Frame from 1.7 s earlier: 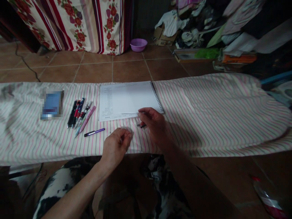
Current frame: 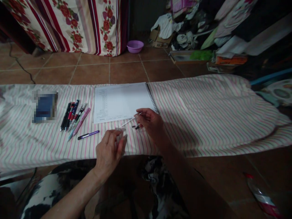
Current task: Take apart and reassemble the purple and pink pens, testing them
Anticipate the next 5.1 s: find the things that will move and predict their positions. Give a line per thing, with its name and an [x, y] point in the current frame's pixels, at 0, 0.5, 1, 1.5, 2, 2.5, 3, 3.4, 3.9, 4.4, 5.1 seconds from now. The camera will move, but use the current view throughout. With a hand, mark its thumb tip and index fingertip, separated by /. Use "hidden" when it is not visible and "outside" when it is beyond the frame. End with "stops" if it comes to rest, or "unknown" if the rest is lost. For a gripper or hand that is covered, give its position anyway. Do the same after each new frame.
thin white ink refill: [130, 120] [128, 123] [126, 126] [123, 124] [122, 125] [122, 125] [124, 126] [124, 128] [122, 123] [121, 131] [120, 132]
left hand: [122, 138]/[122, 133] [123, 135]/[124, 126] [124, 130]/[126, 128] [120, 128]/[121, 126] [119, 128]/[120, 127] [121, 129]/[122, 127] [122, 130]/[123, 129] [124, 131]/[125, 128] [88, 131]/[92, 129] [93, 136]/[94, 131] [94, 133]/[95, 130]
right hand: [136, 116]/[136, 112] [131, 119]/[132, 114] [128, 123]/[128, 116] [130, 122]/[129, 116] [142, 115]/[140, 112] [139, 120]/[136, 118] [130, 125]/[128, 122] [126, 125]/[124, 124] [124, 119]/[124, 121] [121, 124]/[121, 118] [123, 126]/[123, 122]

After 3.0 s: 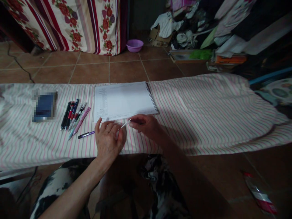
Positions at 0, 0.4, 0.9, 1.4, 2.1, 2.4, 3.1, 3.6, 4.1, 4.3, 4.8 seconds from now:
thin white ink refill: [124, 125] [124, 126] [122, 122] [122, 130] [120, 131] [119, 132] hidden hidden hidden hidden hidden
left hand: [122, 129]/[123, 127] [124, 129]/[125, 127] [89, 130]/[92, 128] [93, 135]/[95, 130] [94, 132]/[95, 129] [94, 132]/[95, 129] [92, 133]/[94, 129] [92, 134]/[94, 131] [93, 136]/[96, 132] stops
right hand: [130, 124]/[128, 121] [126, 124]/[125, 123] [124, 118]/[124, 120] [121, 123]/[121, 117] [123, 125]/[123, 121] [122, 124]/[122, 123] [104, 135]/[102, 133] stops

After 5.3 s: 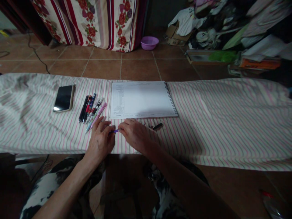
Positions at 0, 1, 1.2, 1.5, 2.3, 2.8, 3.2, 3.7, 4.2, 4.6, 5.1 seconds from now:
thin white ink refill: hidden [132, 133] [132, 133] [135, 132] [135, 121] [138, 114] [140, 115] [136, 124] [133, 124] stops
right hand: [121, 130]/[121, 131] [135, 124]/[132, 124] [139, 129]/[135, 128] [140, 129]/[137, 129] [137, 125]/[133, 121] [144, 116]/[138, 114] [140, 117]/[136, 113] [138, 120]/[135, 123] [135, 120]/[133, 122] [133, 121]/[132, 123] [132, 121]/[132, 125]

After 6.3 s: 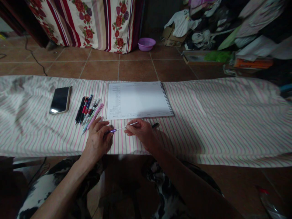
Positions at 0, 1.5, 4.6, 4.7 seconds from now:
purple pen barrel: [108, 133] [115, 133] [112, 136] [112, 136]
left hand: [111, 131]/[113, 130] [119, 132]/[121, 130] unknown
right hand: [126, 126]/[129, 126] [129, 133]/[123, 131] [129, 131]/[125, 133] [128, 132]/[124, 134]

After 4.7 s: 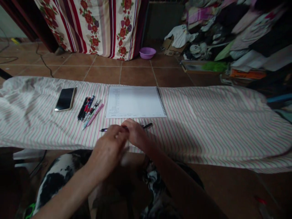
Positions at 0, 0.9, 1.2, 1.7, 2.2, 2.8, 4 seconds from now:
purple pen barrel: [108, 130] [112, 127] [115, 125] [116, 125] [116, 126] [116, 125] [116, 123]
thin white ink refill: [125, 128] [125, 126] [129, 124] [130, 123] [130, 122] [130, 121] [130, 119]
left hand: [125, 141]/[127, 137] [114, 129]/[116, 126] [117, 128]/[120, 125] [120, 128]/[123, 125] [123, 128]/[124, 125] [123, 126]/[123, 124] [123, 124]/[123, 123]
right hand: [124, 129]/[121, 131] [125, 127]/[121, 127] [129, 124]/[125, 122] [129, 124]/[126, 119] [130, 123]/[127, 117] [127, 125]/[128, 111] [136, 123]/[135, 122]

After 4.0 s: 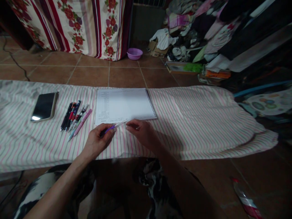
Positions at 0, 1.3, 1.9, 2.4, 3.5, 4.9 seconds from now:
purple pen barrel: [106, 131] [112, 131] [106, 131] stops
black pen grip section: hidden hidden hidden hidden [139, 129] [137, 119]
left hand: [113, 131]/[113, 129] [118, 132]/[119, 129] [113, 131]/[113, 128] stops
right hand: [127, 128]/[126, 126] [121, 126]/[121, 126] [137, 128]/[136, 128] [135, 130]/[134, 130] [144, 127]/[139, 125] [136, 122]/[135, 119]

